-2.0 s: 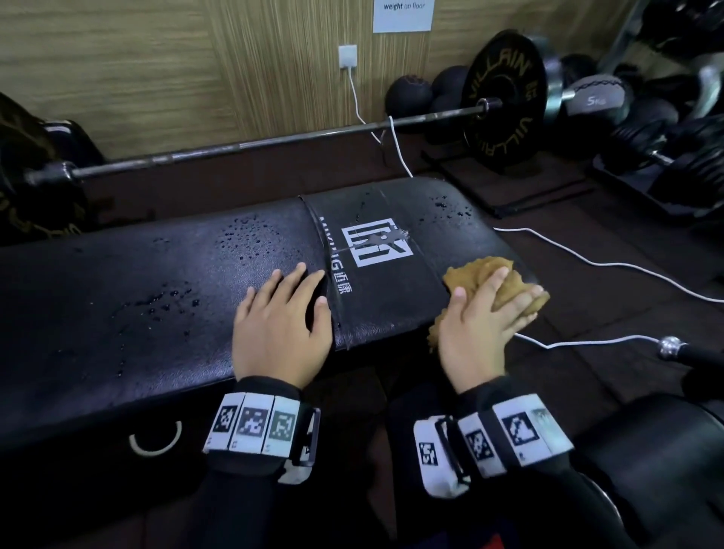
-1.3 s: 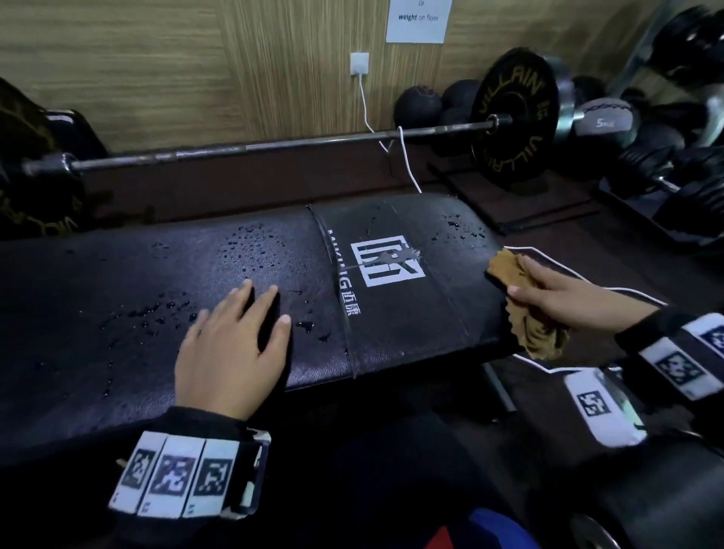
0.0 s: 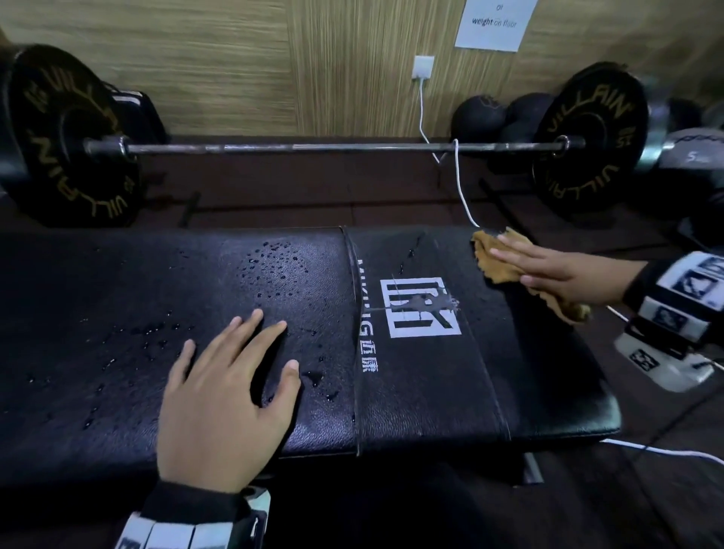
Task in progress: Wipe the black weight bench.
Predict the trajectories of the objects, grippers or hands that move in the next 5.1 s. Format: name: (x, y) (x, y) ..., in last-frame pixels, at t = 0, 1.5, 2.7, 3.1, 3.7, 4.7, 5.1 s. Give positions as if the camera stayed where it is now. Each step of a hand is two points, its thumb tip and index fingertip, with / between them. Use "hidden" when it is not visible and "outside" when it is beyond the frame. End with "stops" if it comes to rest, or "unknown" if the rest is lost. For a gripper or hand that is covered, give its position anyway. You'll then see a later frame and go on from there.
mustard yellow cleaning cloth: (518, 269) (512, 279) (377, 238) (401, 235) (367, 281) (401, 251) (349, 257)
left hand: (293, 367)/(286, 330) (284, 375)/(282, 337) (283, 379)/(278, 340) (283, 378)/(279, 340) (281, 376)/(277, 340) stops
right hand: (522, 286)/(493, 247) (500, 288)/(469, 269) (340, 221)/(337, 224) (367, 224)/(360, 230) (399, 295)/(353, 278) (404, 253)/(362, 237) (343, 261)/(304, 234)

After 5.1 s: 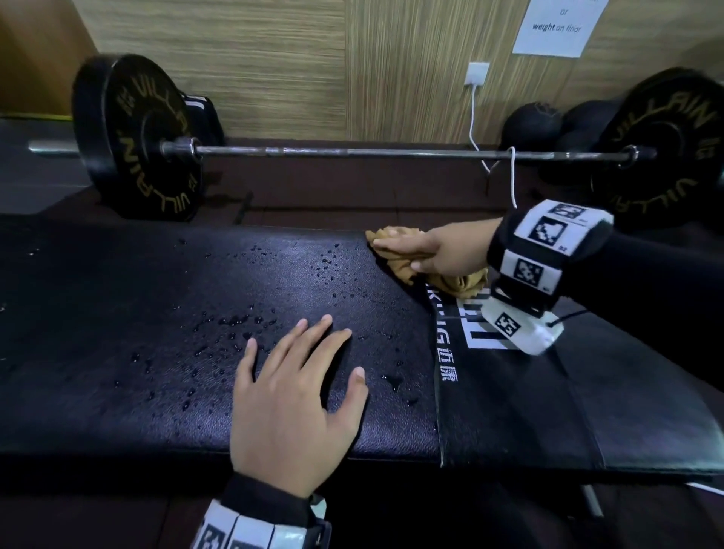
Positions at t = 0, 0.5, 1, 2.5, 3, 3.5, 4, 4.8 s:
mustard yellow cleaning cloth: (421, 263) (466, 357) (458, 354) (363, 367) (372, 414) (330, 451) (292, 450) (76, 431)
left hand: (359, 376)/(353, 341) (356, 379)/(349, 340) (284, 383)/(277, 338) (256, 376)/(264, 337) (400, 396)/(332, 340) (374, 449)/(261, 435) (315, 422)/(208, 460) (94, 408)/outside
right hand: (415, 266)/(377, 237) (478, 395)/(442, 340) (398, 353)/(408, 310) (334, 401)/(311, 350) (439, 365)/(430, 335) (449, 375)/(436, 339) (454, 375)/(438, 339) (357, 398)/(374, 353)

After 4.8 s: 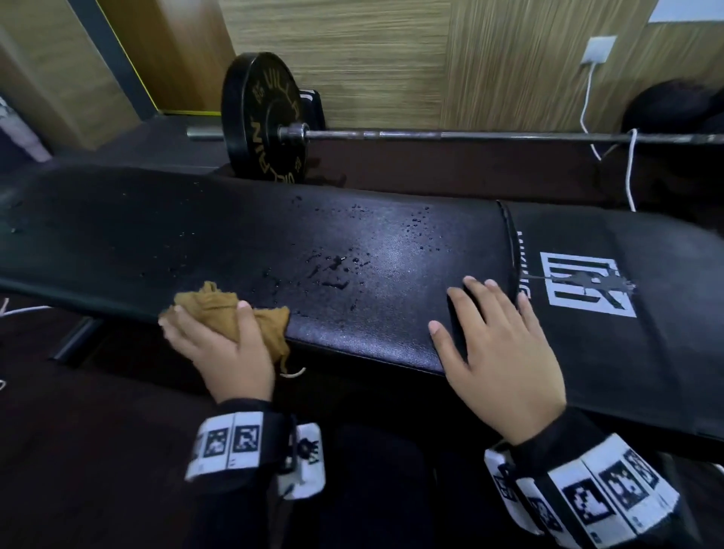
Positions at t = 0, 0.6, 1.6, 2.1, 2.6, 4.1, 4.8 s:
mustard yellow cleaning cloth: (226, 319) (346, 320) (278, 325) (365, 305) (377, 324) (442, 250) (466, 231)
left hand: (240, 303)/(179, 305) (381, 318)/(373, 278) (304, 327)/(297, 296) (410, 293)/(389, 262) (307, 279)/(300, 253) (292, 286)/(287, 261) (291, 287)/(288, 262)
right hand: (437, 326)/(454, 298) (436, 329)/(457, 301) (438, 329)/(456, 300) (441, 330)/(456, 302) (399, 304)/(437, 287) (421, 257)/(417, 226) (447, 231)/(447, 203)

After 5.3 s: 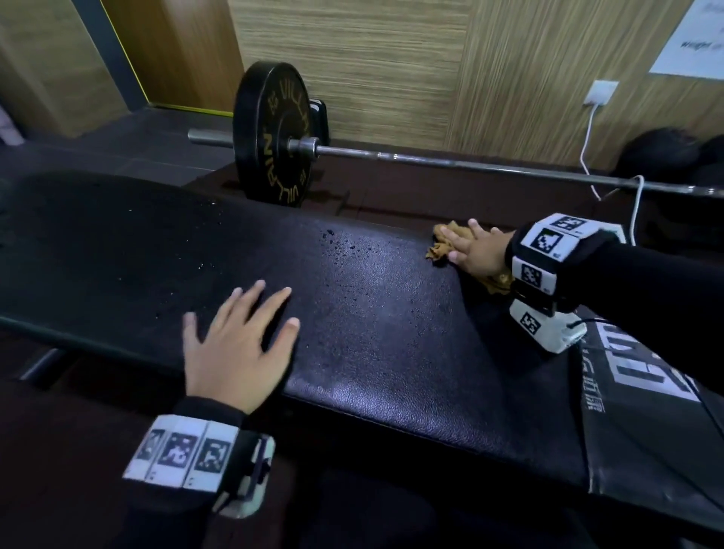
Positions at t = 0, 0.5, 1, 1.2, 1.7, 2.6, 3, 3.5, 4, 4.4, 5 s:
mustard yellow cleaning cloth: (466, 254) (471, 251) (468, 259) (470, 261) (427, 243) (314, 214) (380, 296) (309, 223) (389, 238) (363, 229) (385, 269)
left hand: (292, 317)/(286, 287) (255, 293)/(228, 260) (260, 293)/(227, 264) (263, 290)/(226, 256) (266, 298)/(222, 262) (261, 291)/(220, 262) (262, 286)/(222, 260) (261, 285)/(224, 261) (259, 280)/(226, 266) (260, 282)/(225, 264) (347, 283)/(306, 269)
right hand: (447, 254)/(444, 227) (454, 240)/(457, 231) (455, 245)/(456, 247) (454, 249)/(461, 250) (411, 233)/(402, 235) (319, 224)/(304, 208) (431, 319)/(356, 298) (316, 248)/(289, 230) (413, 252)/(377, 243) (373, 253)/(350, 232) (430, 247)/(433, 234)

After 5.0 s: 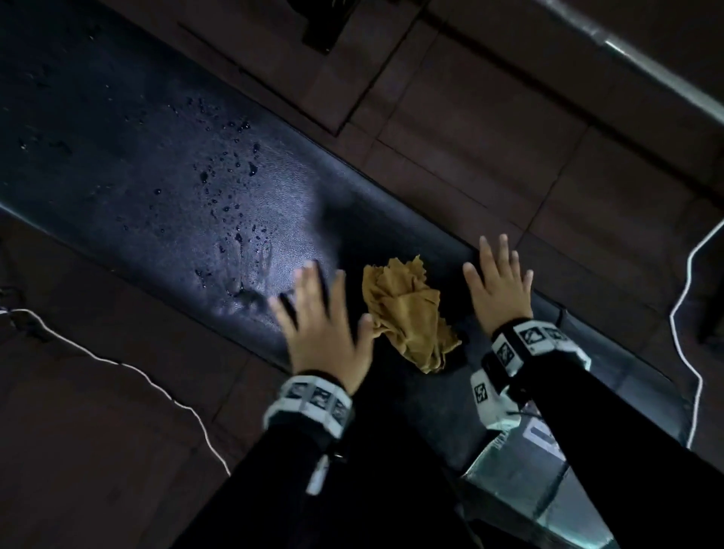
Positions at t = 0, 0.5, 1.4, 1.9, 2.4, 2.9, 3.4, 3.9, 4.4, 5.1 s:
mustard yellow cleaning cloth: (407, 311) (371, 285) (341, 286) (343, 379) (244, 325) (284, 355) (161, 275) (246, 248) (182, 272) (240, 303)
left hand: (369, 318)/(338, 274) (389, 286)/(353, 242) (356, 280)/(318, 244) (350, 364)/(296, 371) (235, 308)/(192, 322) (275, 335)/(242, 343) (166, 252)/(105, 254) (272, 234)/(229, 202) (191, 252)/(138, 240) (254, 288)/(208, 277)
right hand: (467, 266)/(483, 238) (467, 263)/(479, 242) (468, 263)/(478, 242) (455, 263)/(473, 233) (397, 219)/(413, 191) (391, 220)/(412, 191) stops

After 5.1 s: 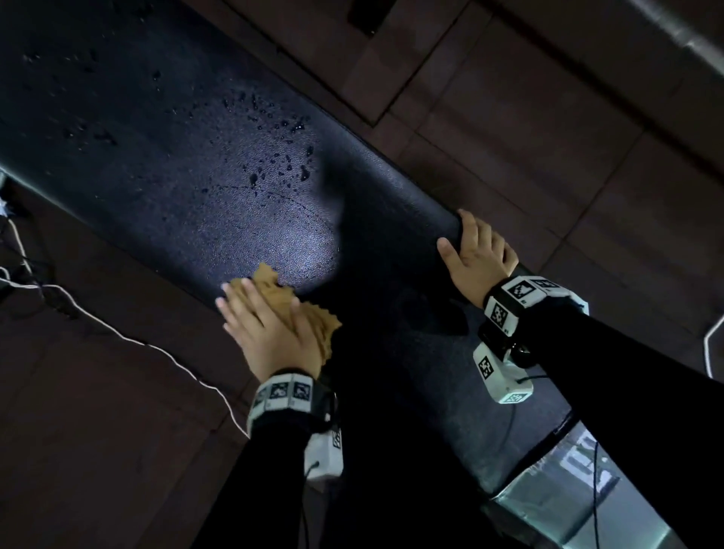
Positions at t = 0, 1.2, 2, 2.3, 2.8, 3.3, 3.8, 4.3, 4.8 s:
mustard yellow cleaning cloth: (283, 314) (311, 257) (294, 236) (277, 173) (352, 199) (296, 125) (437, 185) (306, 88) (345, 125)
left hand: (298, 300)/(250, 283) (193, 199)/(154, 168) (197, 201)/(153, 169) (199, 200)/(156, 170) (194, 198)/(151, 165) (195, 198)/(152, 169) (195, 198)/(153, 166) (195, 199)/(152, 167) (188, 202)/(148, 166)
right hand: (443, 237)/(463, 208) (312, 250)/(346, 199) (276, 283)/(252, 246) (278, 211)/(236, 190) (343, 235)/(307, 199) (289, 157)/(256, 121) (426, 192)/(427, 166) (292, 87)/(324, 52) (332, 138)/(352, 106)

